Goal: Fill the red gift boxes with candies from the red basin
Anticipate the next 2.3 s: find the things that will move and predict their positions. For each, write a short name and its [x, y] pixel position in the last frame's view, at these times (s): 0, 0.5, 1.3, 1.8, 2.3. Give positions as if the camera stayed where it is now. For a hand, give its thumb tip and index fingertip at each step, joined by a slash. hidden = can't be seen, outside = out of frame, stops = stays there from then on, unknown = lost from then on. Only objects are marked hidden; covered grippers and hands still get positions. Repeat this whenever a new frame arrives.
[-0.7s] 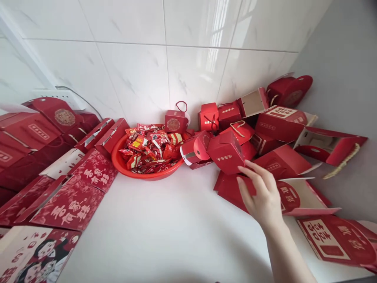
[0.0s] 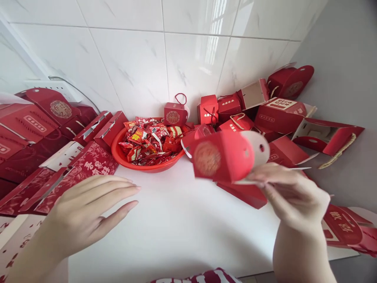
small red gift box with gold emblem: [223, 156] [183, 203] [181, 195] [186, 197] [180, 195]
left hand: [129, 201]/[142, 192] [166, 201]/[182, 191] [171, 204]/[174, 209] [183, 212]/[182, 218] [177, 214]/[180, 177]
right hand: [257, 182]/[256, 180] [198, 212]/[189, 219] [200, 196]/[189, 201] [193, 186]/[191, 191] [187, 178]/[181, 177]

